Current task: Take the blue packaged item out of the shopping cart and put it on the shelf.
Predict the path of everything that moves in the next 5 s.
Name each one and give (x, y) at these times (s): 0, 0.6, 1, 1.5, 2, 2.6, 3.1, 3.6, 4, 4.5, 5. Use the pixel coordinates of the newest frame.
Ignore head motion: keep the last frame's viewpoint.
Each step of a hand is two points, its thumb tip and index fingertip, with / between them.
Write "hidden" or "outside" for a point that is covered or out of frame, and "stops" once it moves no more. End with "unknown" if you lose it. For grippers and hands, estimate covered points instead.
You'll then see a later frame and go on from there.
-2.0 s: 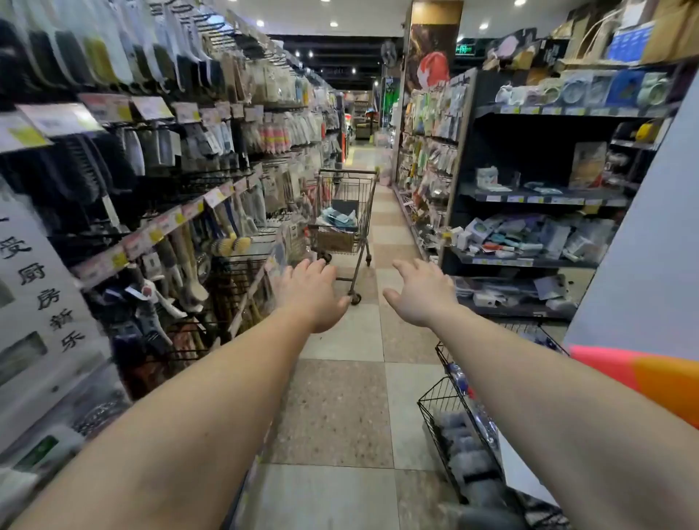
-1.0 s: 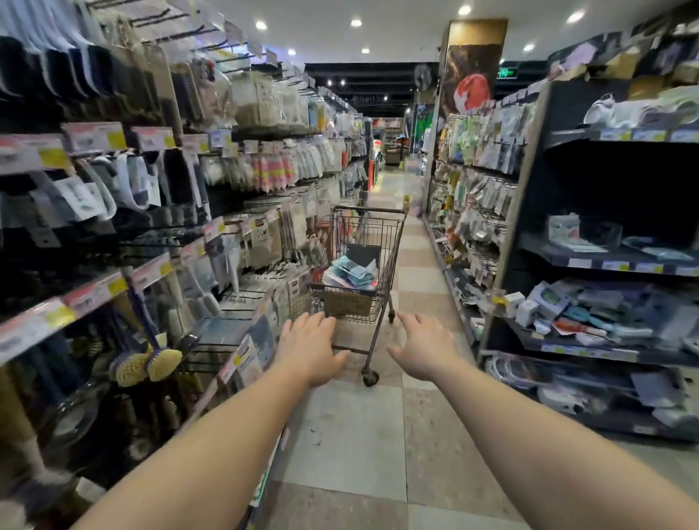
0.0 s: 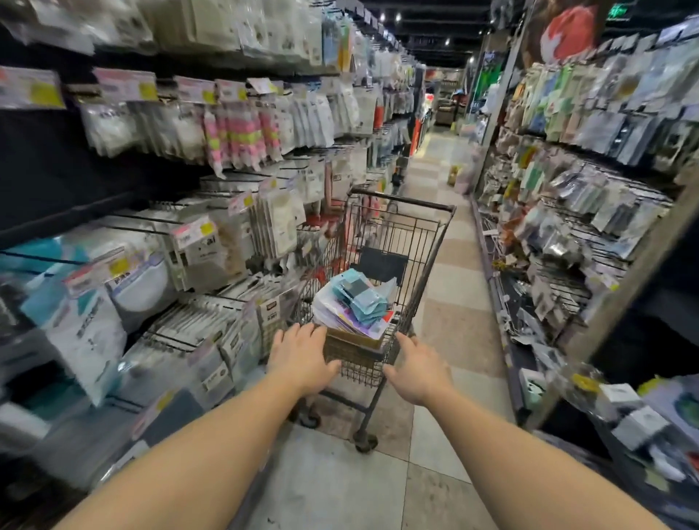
light blue packet with dark window: (360, 292) (360, 292) (360, 292) (360, 292) (355, 289) (350, 292) (378, 263) (473, 259) (631, 339) outside outside
light blue packet with dark window: hidden hidden hidden (368, 280) (366, 290) (367, 285) (395, 261) (495, 266) (679, 365) outside outside
left hand: (342, 355)/(325, 323) (345, 280)/(335, 268) (345, 277)/(333, 268) (357, 282)/(343, 284) (362, 291)/(356, 301) (356, 290)/(349, 303) (378, 263)/(368, 272) (464, 268)/(462, 266) (616, 348)/(613, 348) outside outside
right hand: (381, 361)/(398, 329) (373, 285)/(384, 270) (371, 277)/(378, 268) (380, 276)/(382, 269) (372, 288)/(375, 287) (367, 286)/(370, 289) (391, 269)/(395, 269) (481, 275)/(493, 278) (654, 370)/(681, 384) outside outside

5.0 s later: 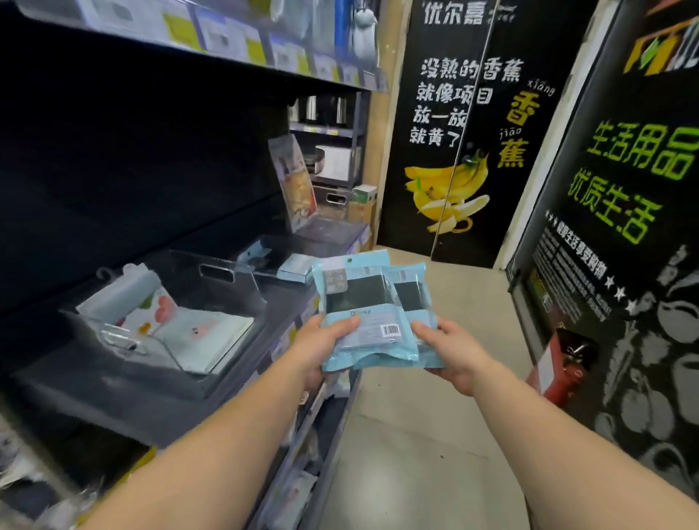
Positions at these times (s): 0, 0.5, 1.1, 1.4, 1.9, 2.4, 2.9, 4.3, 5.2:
light blue packet with dark window: (362, 307) (323, 255) (263, 248) (235, 237) (243, 230) (266, 235) (280, 243) stops
light blue packet with dark window: (407, 309) (360, 248) (321, 233) (299, 230) (287, 241) (290, 244) (298, 240) (312, 252) (312, 252)
left hand: (359, 319)/(351, 317) (330, 265)/(321, 266) (279, 252)/(255, 260) (262, 225)/(200, 252) (273, 218)/(214, 248) (283, 237)/(263, 244) (297, 238)/(270, 255) (298, 243)/(269, 253) (299, 238)/(267, 248)
right hand: (411, 322)/(413, 322) (369, 257)/(371, 258) (334, 232)/(331, 238) (314, 227)/(312, 232) (299, 232)/(298, 237) (300, 237)/(298, 236) (303, 228)/(300, 233) (304, 234)/(296, 233) (305, 225)/(295, 219)

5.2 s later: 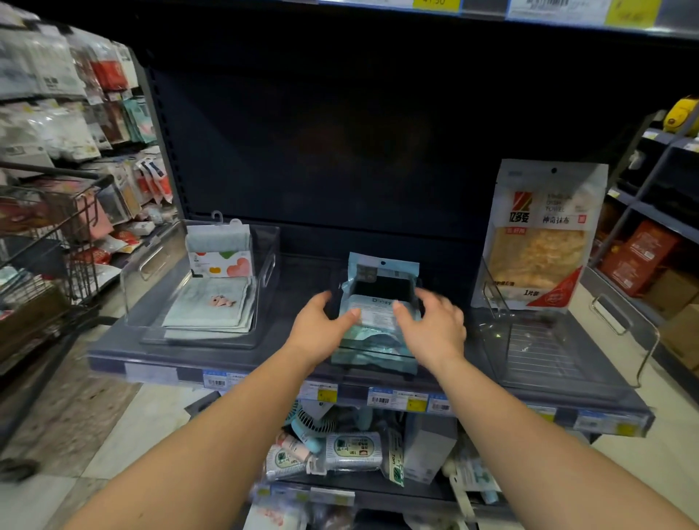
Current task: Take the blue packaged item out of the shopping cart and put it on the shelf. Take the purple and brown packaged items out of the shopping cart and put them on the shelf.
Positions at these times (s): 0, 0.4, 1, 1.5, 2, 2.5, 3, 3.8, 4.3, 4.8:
left hand: (356, 305)/(326, 287) (180, 294)/(149, 269) outside outside outside outside outside outside outside outside
right hand: (397, 299)/(417, 285) (199, 280)/(219, 250) outside outside outside outside outside outside outside outside

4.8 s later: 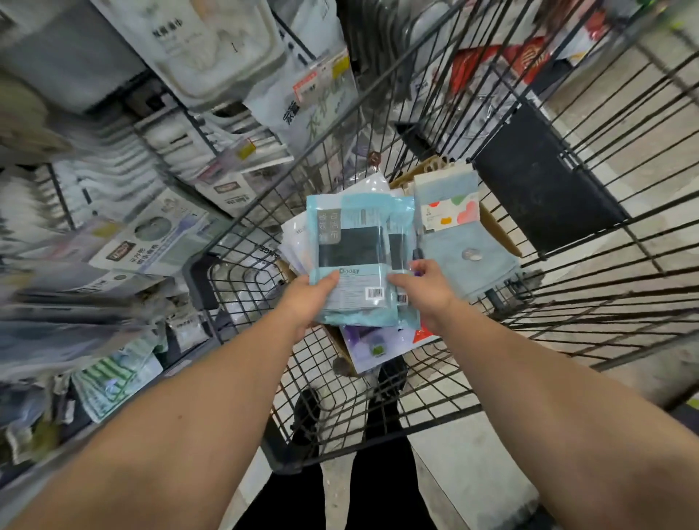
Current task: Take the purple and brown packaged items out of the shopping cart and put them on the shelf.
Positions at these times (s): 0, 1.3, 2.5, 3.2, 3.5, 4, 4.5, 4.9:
light blue packet with dark window: (351, 256) outside hidden hidden hidden hidden hidden hidden
left hand: (338, 275)/(336, 284) outside unknown
right hand: (386, 277)/(403, 267) outside unknown

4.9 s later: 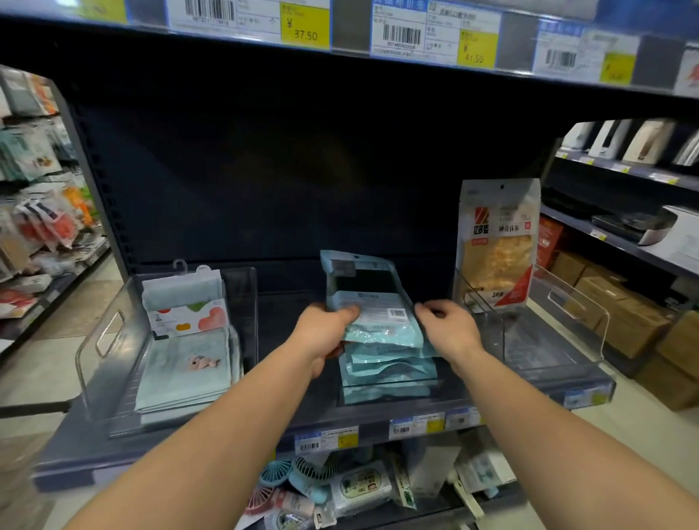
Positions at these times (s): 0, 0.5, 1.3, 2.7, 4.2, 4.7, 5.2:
light blue packet with dark window: (369, 295) (375, 299) (380, 308) hidden hidden hidden hidden
left hand: (358, 303)/(347, 307) (377, 309)/(353, 307) (375, 318)/(364, 322) outside outside outside outside
right hand: (417, 301)/(422, 303) (410, 313)/(413, 308) (415, 319)/(405, 325) outside outside outside outside

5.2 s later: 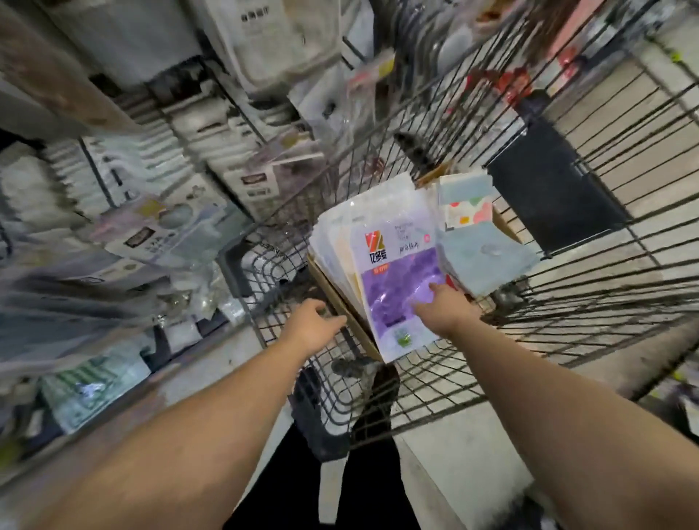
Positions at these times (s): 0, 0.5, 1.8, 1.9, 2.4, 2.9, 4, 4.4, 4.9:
purple dish towel packet: (398, 279) (388, 275) (362, 280) (369, 274) (456, 264) outside hidden hidden hidden
brown dish towel packet: (351, 273) hidden (423, 246) (438, 242) (605, 308) hidden hidden hidden hidden
left hand: (346, 315)/(320, 305) (373, 295)/(365, 292) (340, 296)/(327, 298) (348, 292)/(337, 291) (420, 273)/(410, 252) outside unknown
right hand: (414, 302)/(434, 282) (392, 292)/(409, 266) (411, 254)/(418, 258) (424, 252)/(427, 246) (545, 293)/(545, 276) outside unknown

